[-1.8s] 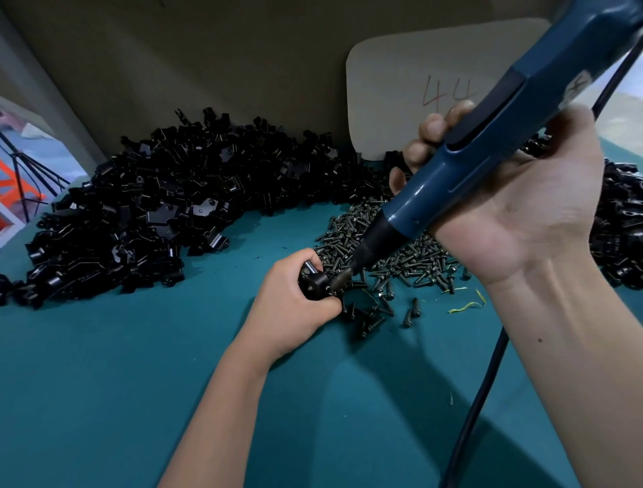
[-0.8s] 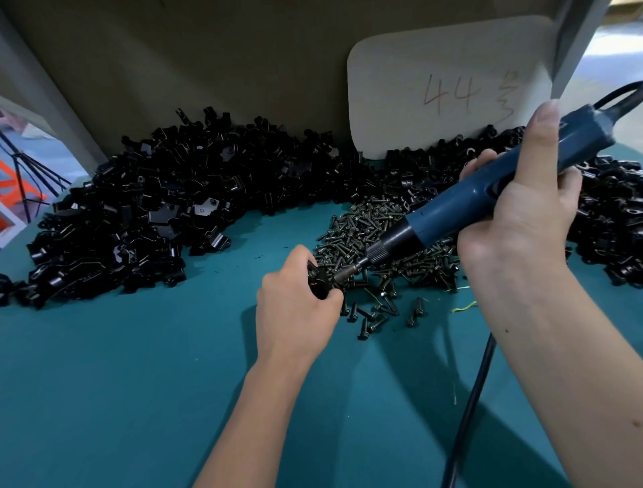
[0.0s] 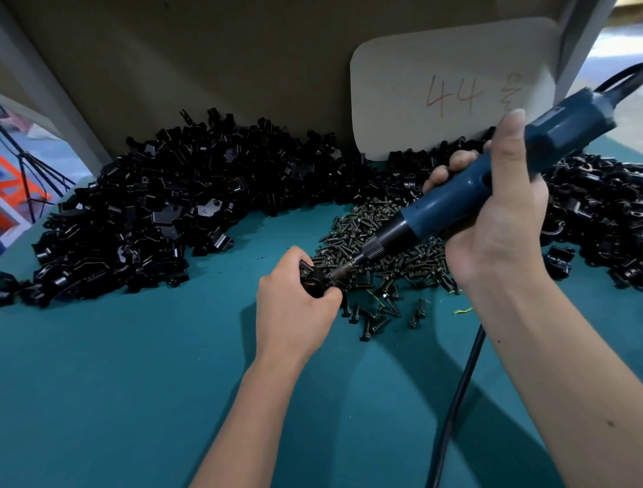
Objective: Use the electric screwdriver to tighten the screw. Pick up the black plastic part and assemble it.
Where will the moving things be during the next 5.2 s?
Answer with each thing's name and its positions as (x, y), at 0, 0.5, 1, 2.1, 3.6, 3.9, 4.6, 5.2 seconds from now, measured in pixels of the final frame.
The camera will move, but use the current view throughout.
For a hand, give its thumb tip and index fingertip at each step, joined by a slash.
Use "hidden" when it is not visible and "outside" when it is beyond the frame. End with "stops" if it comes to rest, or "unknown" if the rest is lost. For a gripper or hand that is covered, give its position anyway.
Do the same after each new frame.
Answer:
blue electric screwdriver: (467, 191) (484, 187) (488, 189) (407, 238) (411, 237) (392, 236) (403, 207) (403, 207)
black plastic clamp part: (314, 280) (329, 284) (334, 287) (307, 272) (313, 274) (315, 275) (318, 268) (324, 262)
left hand: (329, 292)/(313, 280) (340, 298)/(326, 284) (364, 288)/(335, 284) (330, 265)/(303, 277) (336, 267)/(310, 280) (340, 268)/(314, 279) (338, 264)/(316, 271) (345, 260)/(333, 261)
right hand: (500, 117)/(478, 147) (519, 105)/(502, 135) (545, 101)/(515, 128) (386, 207)/(423, 200) (398, 208)/(435, 205) (366, 238)/(393, 198) (333, 260)/(333, 260) (349, 251)/(342, 251)

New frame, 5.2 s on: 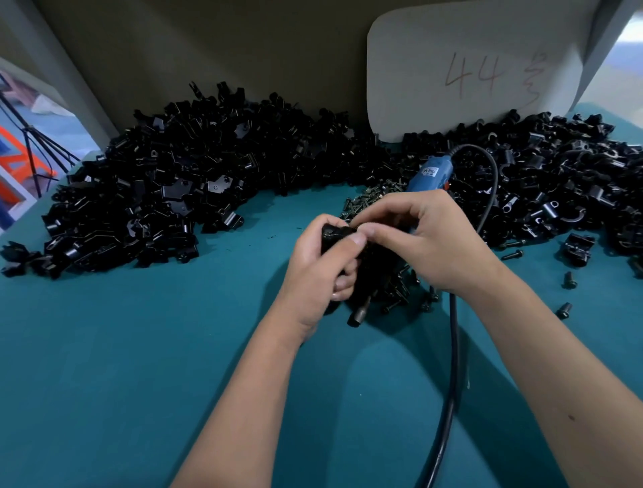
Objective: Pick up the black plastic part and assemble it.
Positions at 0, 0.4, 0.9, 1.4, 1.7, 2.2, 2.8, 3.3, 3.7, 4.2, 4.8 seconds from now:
black plastic clamp part: (338, 241) (352, 241) (347, 238) (350, 246) (349, 244) stops
left hand: (360, 239)/(347, 240) (359, 220)/(375, 216) (362, 232)/(370, 229) (391, 248)/(382, 225) (383, 245)/(375, 229) (377, 241)/(382, 235) (374, 245)/(375, 233) (365, 240)/(362, 231) (369, 239)/(365, 230) (372, 244)/(371, 235) (372, 243)/(365, 237)
right hand: (364, 231)/(356, 230) (377, 188)/(346, 208) (364, 195)/(336, 205) (354, 205)/(347, 222) (352, 209)/(357, 221) (369, 191)/(351, 203) (357, 202)/(344, 217) (351, 211)/(348, 222) (355, 198)/(351, 211) (350, 214)/(350, 228) (346, 203)/(359, 229)

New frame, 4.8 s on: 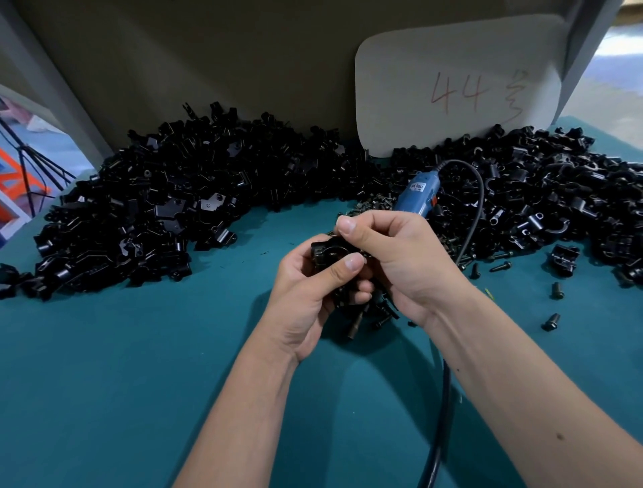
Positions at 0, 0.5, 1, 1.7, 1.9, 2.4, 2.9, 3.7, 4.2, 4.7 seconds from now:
blue electric screwdriver: (410, 205) (410, 205) (401, 234) (396, 227) (394, 216) stops
black plastic clamp part: (337, 259) (327, 251) (317, 263) (327, 254) (327, 257) (334, 254) (323, 266) (326, 258) (332, 267) (330, 266)
left hand: (362, 260)/(354, 253) (360, 251)/(345, 251) (335, 241)/(340, 245) (358, 249)/(345, 256) (351, 247)/(346, 254) (358, 250)/(352, 256) (329, 235)/(348, 248) (343, 243)/(346, 253) (335, 234)/(360, 257) (334, 233)/(359, 258)
right hand: (335, 221)/(348, 247) (361, 198)/(373, 219) (388, 224)/(432, 208) (378, 226)/(404, 186) (377, 203)/(376, 206) (340, 224)/(353, 242) (343, 227)/(344, 240) (341, 226)/(346, 242) (348, 231)/(351, 220) (347, 223)/(353, 240)

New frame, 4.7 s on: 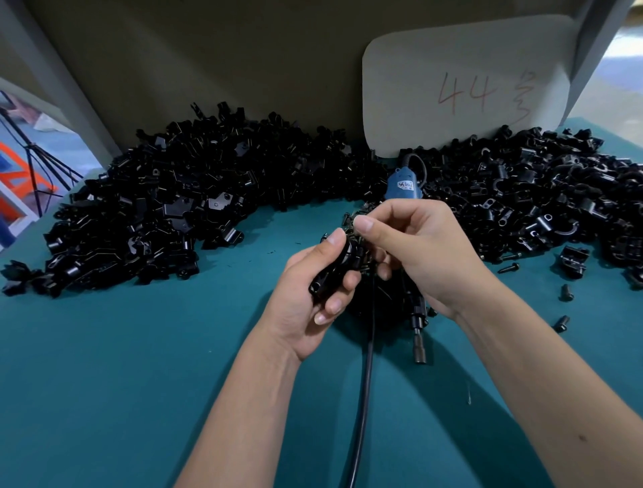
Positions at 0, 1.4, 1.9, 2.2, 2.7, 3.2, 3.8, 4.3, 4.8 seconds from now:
black plastic clamp part: (339, 266) (341, 262) (356, 250) (358, 253) (347, 254) stops
left hand: (343, 233)/(368, 258) (345, 234)/(356, 250) (372, 252)/(360, 233) (358, 249)/(359, 237) (355, 249)/(354, 236) (361, 254)/(351, 233) (362, 254)/(352, 236) (366, 256)/(357, 235) (363, 253)/(358, 235)
right hand: (356, 222)/(361, 240) (352, 222)/(368, 242) (372, 221)/(375, 232) (366, 229)/(360, 229) (363, 238)/(364, 224) (364, 225)/(374, 242) (361, 223)/(379, 250) (359, 216)/(392, 254) (358, 218)/(378, 252)

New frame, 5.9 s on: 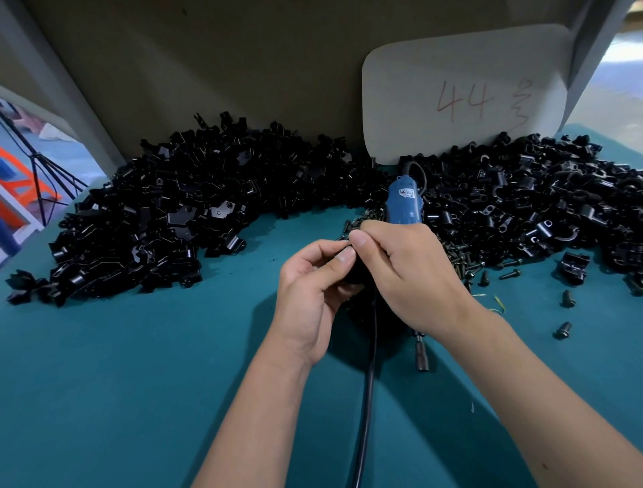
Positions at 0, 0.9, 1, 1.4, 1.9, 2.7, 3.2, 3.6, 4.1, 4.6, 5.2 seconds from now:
black plastic clamp part: (354, 265) (356, 254) (353, 258) (336, 269) (341, 264) (345, 262) (345, 259) (340, 256) stops
left hand: (352, 254)/(359, 251) (366, 254)/(363, 243) (352, 246)/(358, 247) (336, 241)/(346, 258) (349, 254)/(356, 248) (347, 249)/(358, 249) (347, 248)/(360, 244) (342, 242)/(357, 240) (344, 244)/(357, 241) (352, 249)/(363, 243) (350, 247)/(354, 241)
right hand: (354, 228)/(380, 262) (375, 227)/(393, 268) (366, 228)/(394, 268) (366, 240)/(370, 257) (377, 227)/(361, 234) (371, 228)/(358, 230) (359, 222)/(360, 238) (359, 224)/(351, 230) (359, 227)/(354, 228) (354, 234)/(362, 242) (349, 225)/(353, 237)

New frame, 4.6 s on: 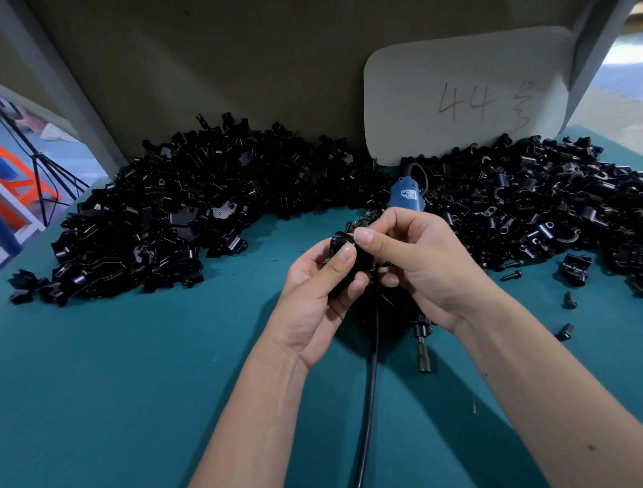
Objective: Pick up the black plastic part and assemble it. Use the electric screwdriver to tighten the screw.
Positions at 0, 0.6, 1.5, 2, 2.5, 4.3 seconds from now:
blue electric screwdriver: (408, 219) (408, 219) (442, 245) (403, 229) (417, 243) hidden
black plastic clamp part: (348, 258) (345, 254) (319, 273) (318, 275) (320, 277) hidden
left hand: (354, 250)/(365, 244) (352, 247)/(356, 242) (315, 236)/(315, 257) (306, 240)/(324, 261) (310, 241)/(317, 258) unknown
right hand: (356, 235)/(365, 242) (351, 226)/(355, 238) (435, 187)/(413, 212) (422, 178)/(391, 192) (416, 190)/(395, 192) unknown

